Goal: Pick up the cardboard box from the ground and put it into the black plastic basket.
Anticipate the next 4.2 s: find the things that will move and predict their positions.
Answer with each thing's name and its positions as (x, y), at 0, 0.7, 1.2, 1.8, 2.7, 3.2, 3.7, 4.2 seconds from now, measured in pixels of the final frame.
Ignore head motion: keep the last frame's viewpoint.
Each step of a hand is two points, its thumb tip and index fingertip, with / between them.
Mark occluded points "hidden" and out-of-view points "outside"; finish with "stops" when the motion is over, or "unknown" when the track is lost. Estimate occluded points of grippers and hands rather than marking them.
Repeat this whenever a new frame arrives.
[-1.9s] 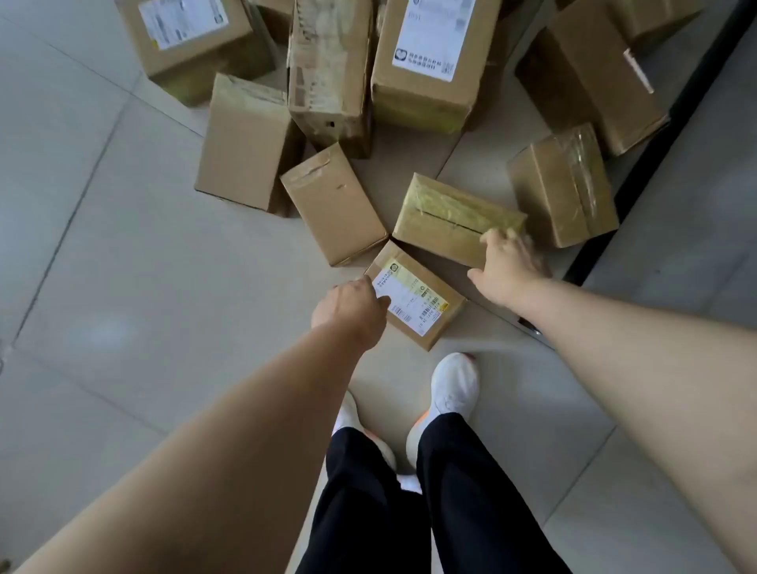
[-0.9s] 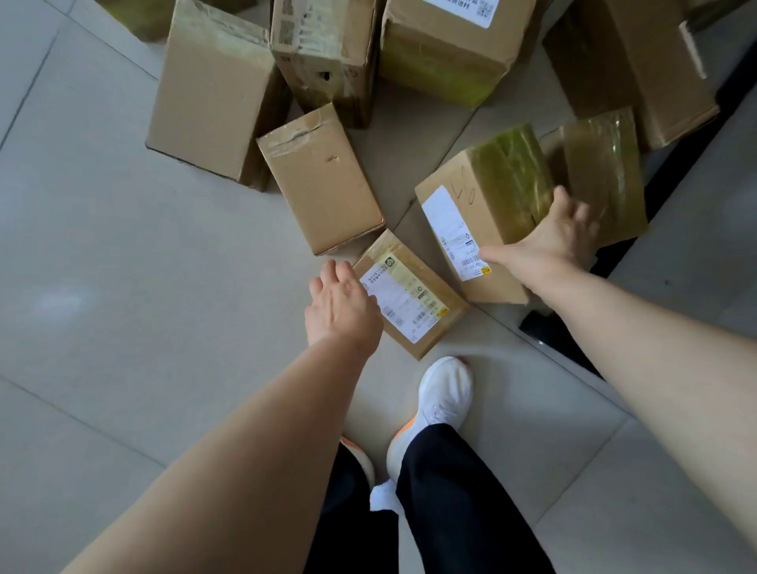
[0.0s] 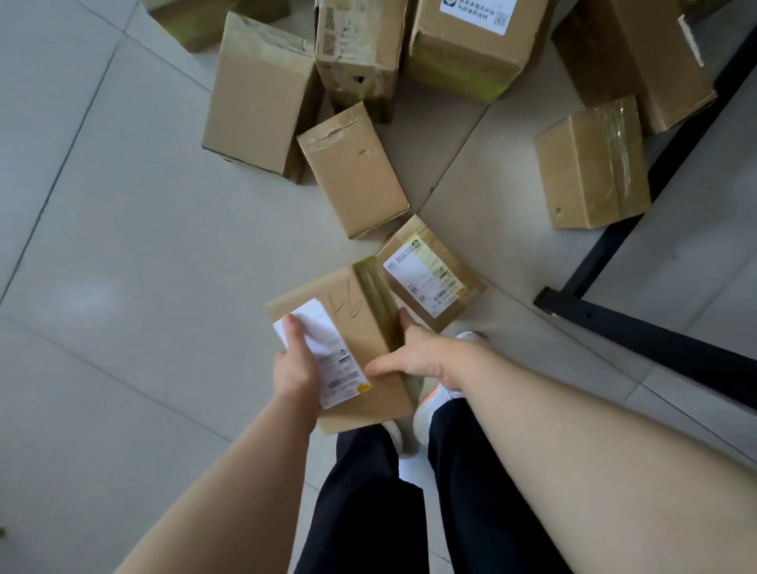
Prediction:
cardboard box with white label and handwritten number: (341, 347) (432, 279) (395, 312) hidden hidden hidden hidden hidden
left hand: (285, 313)/(309, 344) (382, 266)/(407, 276) (322, 265)/(374, 282) unknown
right hand: (360, 370)/(391, 312) (465, 216)/(432, 257) (459, 228)/(408, 296) unknown

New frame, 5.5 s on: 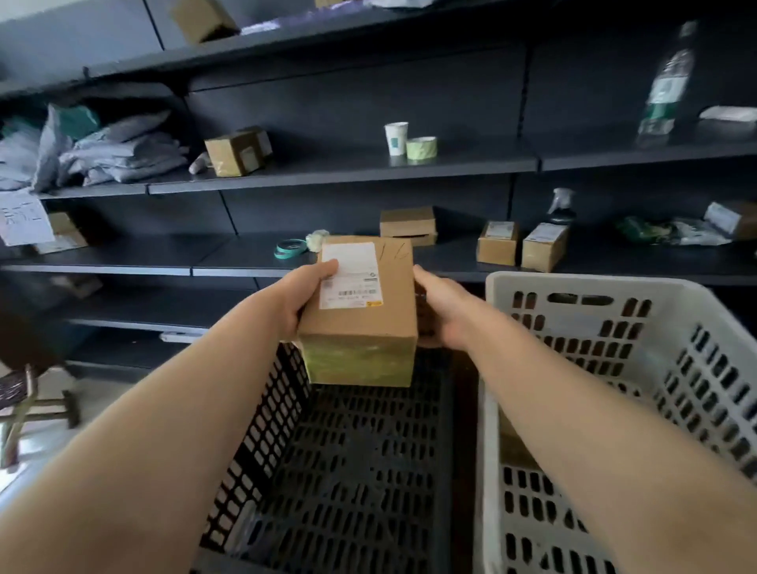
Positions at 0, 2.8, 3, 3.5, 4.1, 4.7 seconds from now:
cardboard box with white label and handwritten number: (361, 308) (351, 387) stops
small cardboard box with yellow-and-white label: (513, 440) (582, 429) (583, 435) (602, 469) (580, 449) (583, 451)
left hand: (338, 266)/(347, 287) (540, 409)/(539, 408) (560, 414)/(559, 423) (547, 410)/(541, 416) (557, 410)/(558, 414) (545, 421)/(544, 430)
right hand: (407, 267)/(395, 287) (615, 419)/(609, 439) (625, 416)/(603, 432) (630, 453)/(628, 438) (609, 436)/(604, 447) (600, 418)/(590, 444)

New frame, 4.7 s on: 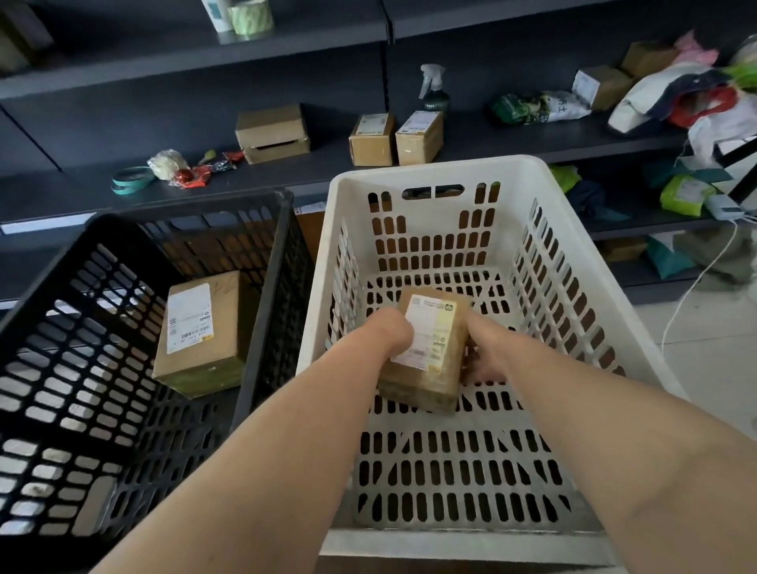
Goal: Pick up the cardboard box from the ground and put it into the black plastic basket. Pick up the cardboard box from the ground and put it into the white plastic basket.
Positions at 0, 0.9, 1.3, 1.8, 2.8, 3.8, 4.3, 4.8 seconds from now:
small cardboard box with yellow-and-white label: (427, 347) (378, 302) stops
left hand: (394, 326)/(399, 333) (344, 234)/(350, 206) outside/(30, 305) outside outside (7, 524)/(20, 525) (85, 477)/(93, 474) (70, 464)/(92, 472)
right hand: (447, 311)/(440, 337) (421, 250)/(415, 252) (117, 284)/(114, 284) outside outside (78, 483)/(67, 482) (134, 456)/(142, 466) (128, 453)/(118, 466)

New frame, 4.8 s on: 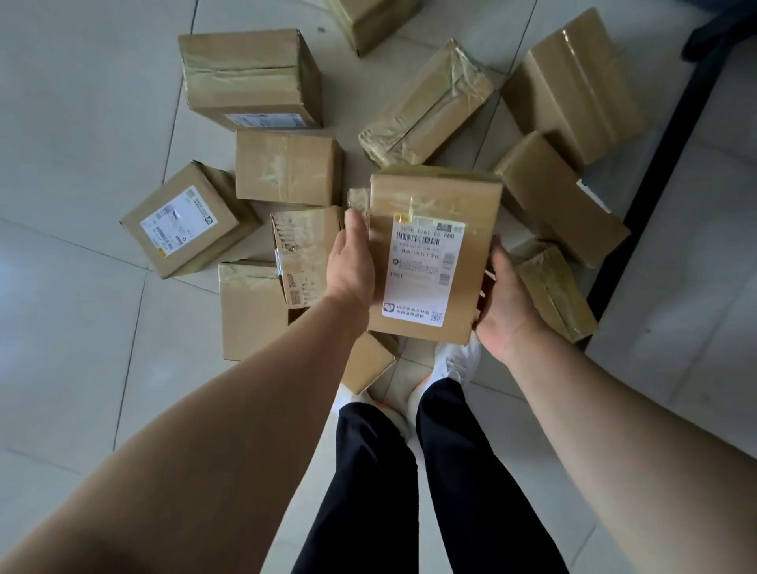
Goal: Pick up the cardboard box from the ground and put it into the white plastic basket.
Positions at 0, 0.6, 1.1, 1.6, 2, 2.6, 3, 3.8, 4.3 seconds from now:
cardboard box with white label and yellow-taped sides: (431, 254) (453, 282) (594, 328) hidden hidden hidden hidden hidden hidden
left hand: (354, 207)/(380, 231) (309, 235)/(343, 247) unknown
right hand: (488, 235)/(451, 250) (659, 96)/(542, 149) unknown

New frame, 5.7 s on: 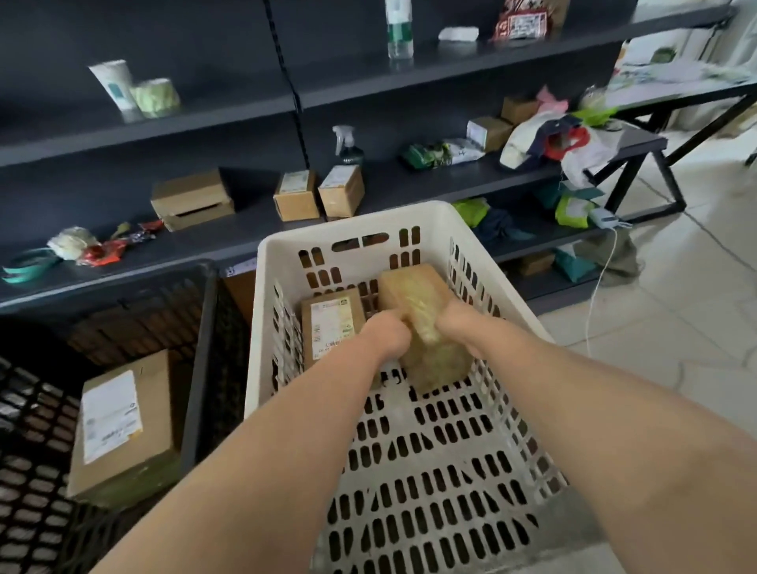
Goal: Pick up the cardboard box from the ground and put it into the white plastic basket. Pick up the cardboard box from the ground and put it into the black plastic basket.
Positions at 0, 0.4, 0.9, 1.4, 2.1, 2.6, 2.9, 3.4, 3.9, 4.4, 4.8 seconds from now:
cardboard box with white label and yellow-taped sides: (423, 325) (402, 330) (422, 331) (410, 353) hidden hidden hidden hidden hidden hidden hidden
left hand: (397, 329)/(401, 319) (438, 330)/(382, 318) (393, 328)/(396, 329) (246, 290)/(258, 267) unknown
right hand: (445, 324)/(441, 323) (434, 318)/(433, 323) (425, 307)/(414, 314) (289, 282)/(273, 273) outside outside outside outside outside outside outside

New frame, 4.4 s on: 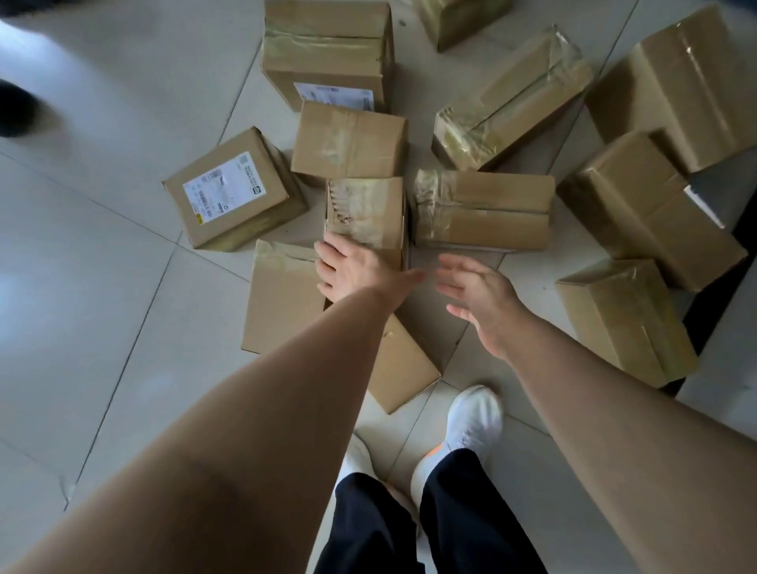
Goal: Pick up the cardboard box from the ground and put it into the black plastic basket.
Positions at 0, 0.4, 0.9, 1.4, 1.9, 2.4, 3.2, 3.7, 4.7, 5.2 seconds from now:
worn taped cardboard box with QR codes: (367, 221) (367, 223) (360, 336) (349, 369) (349, 359) (364, 356) (400, 382) (400, 382) hidden hidden
oblong cardboard box with taped seam and white label: (483, 211) (483, 211) (483, 211) (483, 211) (483, 211) (483, 211) (522, 208) (529, 219) (351, 368) (371, 366)
left hand: (424, 270)/(323, 235) (385, 266)/(298, 224) (284, 401)/(291, 328) (262, 367)/(285, 375) (277, 413)/(286, 362) (335, 361)/(282, 331) (463, 250)/(457, 195) (525, 265)/(468, 234) (335, 510)/(361, 437) (260, 360)/(285, 388)
right hand: (449, 273)/(435, 260) (455, 278)/(447, 266) (447, 299)/(435, 310) (441, 357)/(420, 351) (421, 347)/(419, 357) (388, 364)/(422, 313) (502, 274)/(499, 269) (560, 272)/(547, 280) (428, 313)/(418, 328) (418, 304)/(407, 333)

